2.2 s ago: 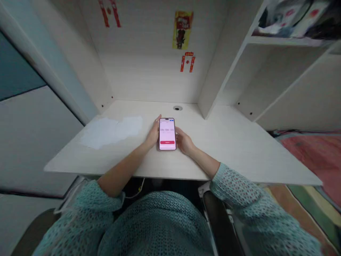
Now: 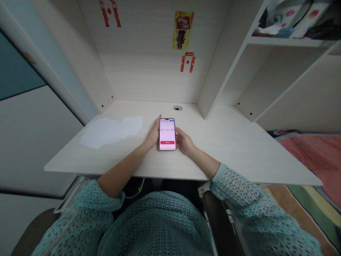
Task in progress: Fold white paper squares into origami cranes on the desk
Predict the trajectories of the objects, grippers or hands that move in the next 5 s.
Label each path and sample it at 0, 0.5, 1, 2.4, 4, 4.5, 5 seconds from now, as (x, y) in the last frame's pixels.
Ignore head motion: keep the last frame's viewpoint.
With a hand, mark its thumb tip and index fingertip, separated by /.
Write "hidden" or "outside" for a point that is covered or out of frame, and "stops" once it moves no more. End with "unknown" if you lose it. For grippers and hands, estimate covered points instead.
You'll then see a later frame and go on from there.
smartphone in white case: (167, 134) (167, 134) (168, 134) (167, 134) (268, 133) (264, 140) (266, 145)
white paper square: (132, 126) (132, 126) (132, 126) (132, 126) (131, 122) (133, 124) (138, 121)
right hand: (175, 129)/(170, 128) (175, 129)/(170, 128) (175, 129)/(170, 128) (175, 129)/(170, 128) (257, 140)/(265, 135) (258, 143)/(261, 139) (240, 141)/(248, 139)

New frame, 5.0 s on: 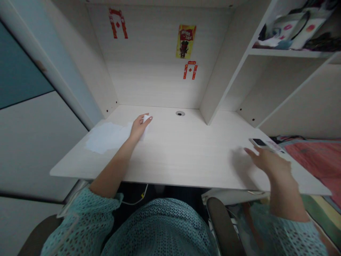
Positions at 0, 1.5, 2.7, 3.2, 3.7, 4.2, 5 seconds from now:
white paper square: (143, 127) (168, 130) (168, 130) (168, 131) (169, 128) stops
left hand: (152, 118)/(149, 115) (159, 120)/(160, 121) (167, 128)/(165, 123) (165, 128)/(164, 124) (163, 126)/(162, 121) (163, 126)/(161, 122) (170, 131)/(167, 134)
right hand: (244, 146)/(252, 145) (177, 128)/(176, 131) (174, 130)/(172, 126) (174, 131)/(172, 127) (168, 129)/(167, 129) (167, 130)/(170, 134) (172, 129)/(176, 132)

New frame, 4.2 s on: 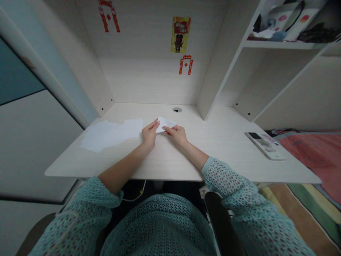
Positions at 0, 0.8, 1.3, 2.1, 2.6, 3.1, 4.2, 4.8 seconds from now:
left hand: (160, 123)/(158, 119) (167, 128)/(164, 131) (166, 127)/(163, 131) (167, 127)/(164, 129) (169, 124)/(167, 127) (166, 120)/(164, 125) (160, 118)/(159, 123) (162, 120)/(161, 123)
right hand: (164, 127)/(167, 131) (169, 125)/(173, 129) (177, 118)/(175, 126) (169, 125)/(169, 128) (168, 125)/(169, 130) (166, 126)/(174, 135) (169, 130)/(174, 136) (168, 129)/(166, 123)

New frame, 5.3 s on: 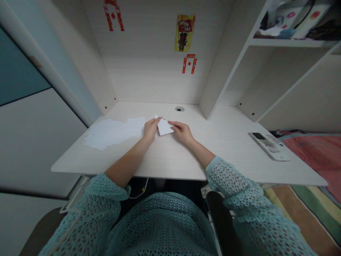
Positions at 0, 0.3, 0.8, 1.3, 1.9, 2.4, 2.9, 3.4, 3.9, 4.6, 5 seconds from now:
white paper square: (164, 127) (163, 127) (167, 124) (166, 124) (170, 125) (171, 122) (171, 121) (171, 119) (173, 117) (168, 125) (169, 127)
left hand: (161, 117)/(162, 119) (159, 117)/(159, 118) (160, 116)/(167, 115) (161, 116)/(167, 116) (166, 123)/(166, 119) (166, 123)/(163, 111) (165, 129)/(166, 121) (163, 121)/(162, 120) (163, 120)/(163, 121) (168, 124)/(166, 116) (170, 125)/(169, 118)
right hand: (172, 127)/(168, 123) (172, 127)/(167, 123) (169, 129)/(170, 120) (173, 124)/(171, 122) (180, 123)/(178, 118) (180, 125)/(173, 121) (178, 127)/(174, 120) (179, 126)/(179, 124) (182, 119)/(181, 122) (174, 126)/(173, 119) (174, 125)/(173, 121)

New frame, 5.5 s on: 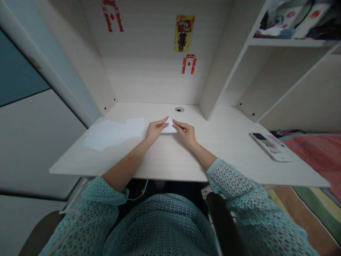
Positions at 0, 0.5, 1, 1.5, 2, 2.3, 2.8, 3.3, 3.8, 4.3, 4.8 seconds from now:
white paper square: (169, 127) (169, 128) (169, 124) (168, 123) (170, 122) (170, 123) (170, 123) (170, 123) (168, 121) (169, 131) (161, 127)
left hand: (169, 124)/(168, 118) (169, 125)/(168, 120) (166, 122)/(164, 116) (165, 121)/(162, 117) (174, 129)/(172, 127) (173, 130)/(171, 133) (173, 131)/(171, 133) (172, 131)/(170, 132) (171, 128)/(169, 130) (168, 120)/(169, 120) (160, 116)/(160, 120)
right hand: (175, 126)/(173, 121) (174, 126)/(172, 122) (170, 126)/(171, 126) (169, 126)/(170, 132) (173, 125)/(173, 131) (172, 126)/(175, 133) (177, 122)/(181, 128) (180, 120)/(182, 127) (176, 122)/(173, 127) (173, 126)/(174, 129) (170, 128)/(172, 133)

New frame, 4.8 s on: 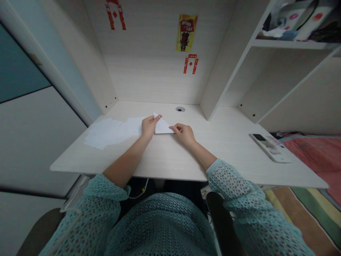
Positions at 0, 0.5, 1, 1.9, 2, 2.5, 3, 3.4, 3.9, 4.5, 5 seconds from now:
white paper square: (163, 126) (162, 126) (163, 127) (169, 122) (170, 122) (173, 121) (173, 120) (175, 120) (173, 123) (171, 126) (171, 126)
left hand: (162, 116)/(161, 120) (160, 116)/(160, 119) (161, 116)/(162, 120) (167, 119)/(169, 120) (169, 122)/(169, 120) (167, 124)/(166, 124) (166, 125)/(167, 122) (166, 119)/(166, 113) (170, 124)/(165, 114) (171, 125)/(170, 121) (171, 126)/(171, 120)
right hand: (171, 127)/(173, 132) (173, 127)/(178, 134) (169, 133)/(168, 123) (177, 124)/(176, 124) (178, 123)/(177, 123) (181, 121)/(181, 119) (180, 128)/(178, 120) (180, 123)/(179, 124) (179, 123)/(182, 121) (178, 123)/(178, 119) (179, 122)/(179, 118)

